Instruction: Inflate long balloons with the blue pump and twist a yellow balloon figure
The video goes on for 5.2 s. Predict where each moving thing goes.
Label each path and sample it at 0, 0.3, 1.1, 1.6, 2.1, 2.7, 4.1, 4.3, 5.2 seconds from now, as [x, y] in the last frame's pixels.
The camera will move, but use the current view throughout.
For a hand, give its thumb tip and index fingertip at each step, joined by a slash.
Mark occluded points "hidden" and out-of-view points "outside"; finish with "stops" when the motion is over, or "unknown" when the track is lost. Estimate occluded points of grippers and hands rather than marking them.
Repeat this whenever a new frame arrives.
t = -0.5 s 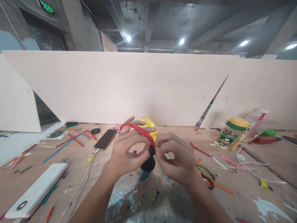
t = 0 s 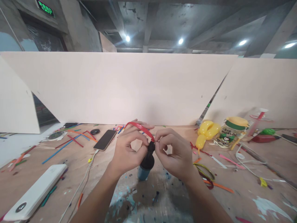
long red balloon: [141, 127] [142, 125] [150, 128] [153, 130] [153, 131] [152, 131] [151, 129] stops
left hand: [144, 143]/[148, 147] [148, 141]/[152, 137] [149, 131]/[155, 126] [153, 137]/[159, 129] [152, 134]/[161, 133] [152, 134]/[160, 140] [155, 134]/[160, 128] [153, 134]/[160, 130] [152, 133]/[158, 131]
right hand: [157, 145]/[162, 152] [157, 145]/[161, 152] [155, 136]/[153, 134] [157, 136]/[155, 135] [155, 134]/[154, 134] [154, 135]/[154, 136] [156, 133]/[154, 133] [156, 134]/[154, 134] [154, 133]/[151, 133]

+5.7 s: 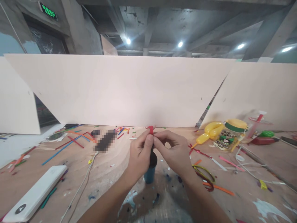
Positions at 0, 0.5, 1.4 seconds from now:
blue and black balloon pump: [151, 165] [151, 166] [138, 163]
long red balloon: [151, 130] [151, 132] [129, 127]
left hand: [151, 135]/[158, 128] [152, 135]/[159, 136] [116, 120]/[117, 123]
right hand: [154, 138]/[152, 139] [161, 133]/[163, 135] [131, 161]/[133, 155]

